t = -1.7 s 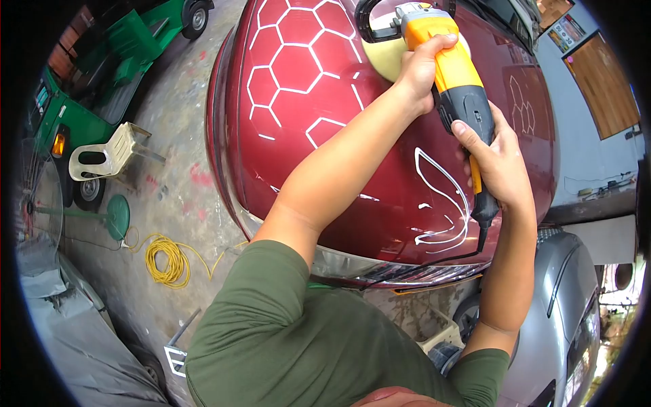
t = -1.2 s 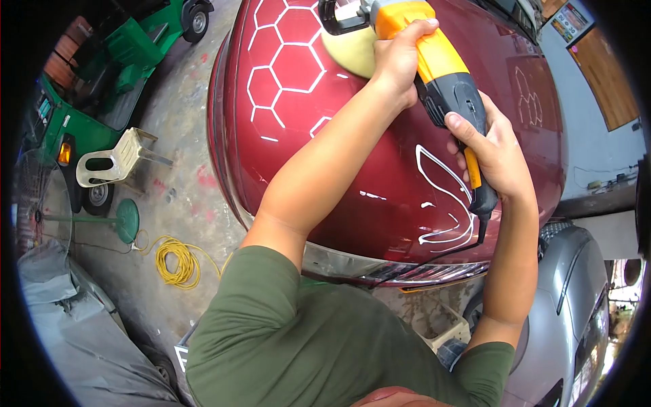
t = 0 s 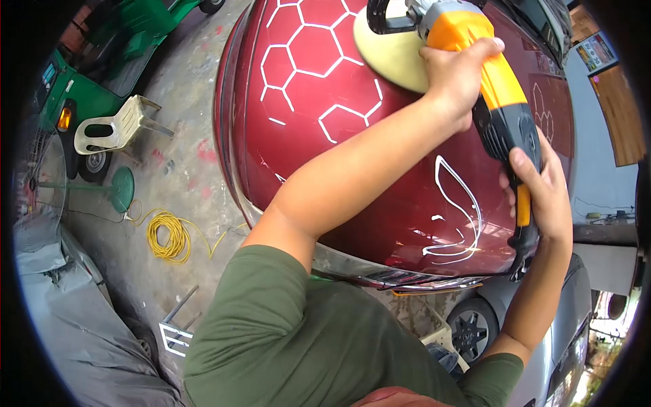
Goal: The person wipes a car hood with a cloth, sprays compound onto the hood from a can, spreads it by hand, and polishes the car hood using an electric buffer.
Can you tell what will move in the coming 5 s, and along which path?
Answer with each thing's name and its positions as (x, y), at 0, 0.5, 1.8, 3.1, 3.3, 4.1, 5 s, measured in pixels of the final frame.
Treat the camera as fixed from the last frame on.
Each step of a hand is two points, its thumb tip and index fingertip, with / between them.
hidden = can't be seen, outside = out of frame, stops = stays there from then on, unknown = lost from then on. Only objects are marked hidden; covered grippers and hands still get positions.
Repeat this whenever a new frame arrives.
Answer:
yellow and black electric buffer: (495, 80) (505, 94) (500, 76) (513, 124) (504, 87) (525, 151) (491, 80)
left hand: (497, 45)/(461, 45) (510, 61)/(472, 56) (499, 39)/(481, 42) (520, 90)/(479, 80) (505, 55)/(479, 51) (529, 124)/(487, 105) (490, 35)/(476, 37)
right hand: (512, 150)/(509, 128) (519, 169)/(516, 146) (518, 141)/(515, 132) (528, 198)/(530, 167) (522, 152)/(518, 139) (533, 223)/(530, 192) (510, 142)/(502, 132)

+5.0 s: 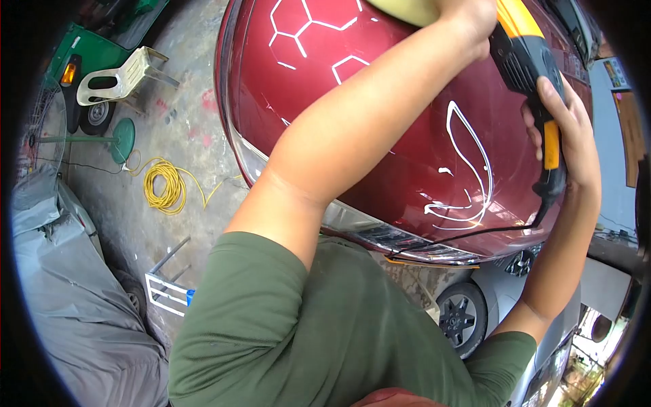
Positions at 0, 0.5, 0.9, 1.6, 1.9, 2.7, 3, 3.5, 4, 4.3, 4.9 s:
yellow and black electric buffer: (515, 18) (531, 52) (537, 79) outside outside (544, 66) (552, 94) (554, 107) (550, 130) (546, 146) (544, 126)
left hand: outside (533, 9)/(512, 7) (536, 38)/(483, 26) outside outside (552, 29)/(528, 24) (566, 61)/(533, 46) (560, 58)/(545, 48) (552, 41)/(545, 42) (546, 48)/(547, 54) (549, 53)/(548, 59)
right hand: (538, 78)/(526, 78) (547, 123)/(536, 111) (553, 163)/(548, 137) (519, 24)/(518, 35) (517, 23)/(517, 34) (558, 134)/(548, 130) (559, 167)/(546, 151) (557, 161)/(548, 146) (558, 160)/(553, 146) (555, 182)/(550, 159) (545, 183)/(548, 153)

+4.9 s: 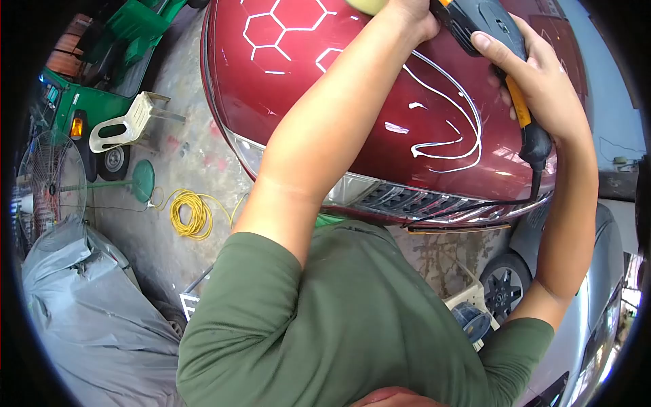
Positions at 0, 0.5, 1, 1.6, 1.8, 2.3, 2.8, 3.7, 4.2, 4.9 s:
yellow and black electric buffer: (463, 6) (452, 10) outside (351, 113) (228, 223) (201, 287) (196, 251) (192, 225) (193, 232) (201, 229)
left hand: outside outside outside (291, 66)/(351, 39) (179, 256)/(203, 157) (181, 300)/(172, 266) (172, 250)/(172, 224) (178, 219)/(171, 199) (175, 230)/(168, 212) (185, 227)/(177, 206)
right hand: (472, 37)/(482, 27) (482, 57)/(482, 39) outside (388, 243)/(418, 142) (380, 265)/(384, 221) (439, 190)/(460, 183) (402, 180)/(423, 173) (345, 5)/outside (373, 4)/outside (389, 54)/(375, 8)

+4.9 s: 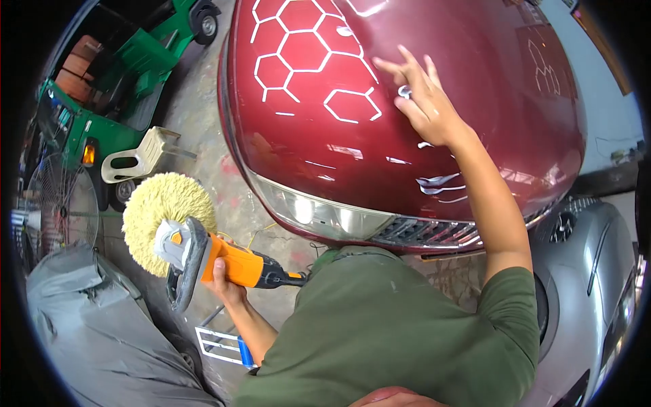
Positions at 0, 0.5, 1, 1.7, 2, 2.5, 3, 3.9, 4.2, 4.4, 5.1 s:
yellow and black electric buffer: (234, 263) (237, 267) (281, 272) (419, 51) (400, 24) (429, 42) (432, 65) (438, 66) (431, 55) (422, 40) (399, 8)
left hand: (220, 260)/(209, 240) (230, 267)/(216, 244) (292, 269)/(291, 226) (415, 10)/(411, 21) outside/(384, 13) (413, 7)/(402, 27) (409, 22)/(403, 41) (414, 24)/(408, 41) (405, 15)/(402, 31) (395, 3)/(397, 20) outside
right hand: (402, 102)/(388, 61) (340, 31)/(343, 16) (333, 122)/(297, 115) (439, 123)/(457, 153) (419, 74)/(442, 105) (462, 131)/(481, 66) (472, 122)/(498, 103) (488, 118)/(500, 113) (476, 105)/(498, 104) (467, 74)/(486, 78) (415, 25)/(427, 9)

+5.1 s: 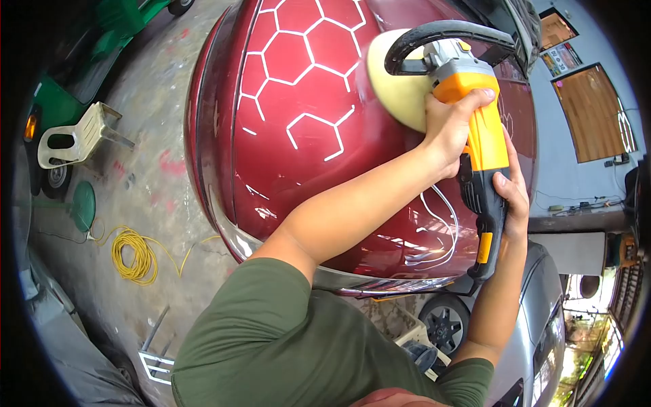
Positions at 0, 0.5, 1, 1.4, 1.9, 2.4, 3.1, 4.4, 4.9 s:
yellow and black electric buffer: (481, 127) (485, 207) (486, 167) (479, 121) (484, 157) (485, 192) (475, 125) (473, 200) (467, 114)
left hand: (489, 95)/(481, 94) (496, 174)/(477, 157) (499, 136)/(490, 128) (485, 87)/(481, 85) (492, 126)/(485, 118) (496, 163)/(489, 154) (481, 90)/(476, 88) (488, 168)/(481, 154) (474, 79)/(472, 80)
right hand: (499, 175)/(495, 130) (499, 257)/(500, 198) (504, 218)/(500, 166) (503, 166)/(494, 128) (503, 205)/(495, 159) (500, 245)/(499, 191) (498, 170)/(488, 131) (493, 272)/(491, 218) (489, 171)/(480, 139)

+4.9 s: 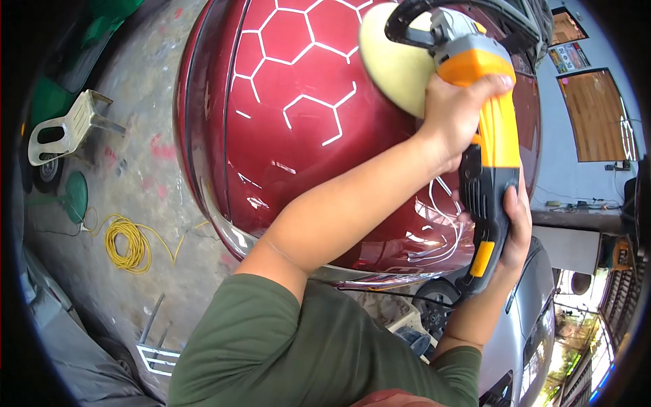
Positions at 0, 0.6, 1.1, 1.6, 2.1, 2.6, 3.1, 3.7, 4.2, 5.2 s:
yellow and black electric buffer: (492, 117) (491, 134) (494, 191) (491, 238) (508, 168) (492, 78) (503, 175) (486, 253) (483, 137) (418, 160)
left hand: (505, 81)/(500, 79) (505, 98)/(500, 97) (511, 159)/(505, 145) (511, 217)/(505, 196) (520, 139)/(516, 131) (494, 44)/(492, 46) (517, 141)/(509, 144) (500, 225)/(502, 220) (486, 87)/(492, 98) outside/(292, 30)
right hand: (514, 186)/(500, 143) (504, 213)/(494, 162) (501, 270)/(503, 207) (494, 313)/(505, 243) (516, 243)/(522, 190) (514, 141)/(502, 100) (520, 252)/(502, 197) (477, 371)/(507, 296) (503, 275)/(513, 207) (411, 318)/(422, 233)

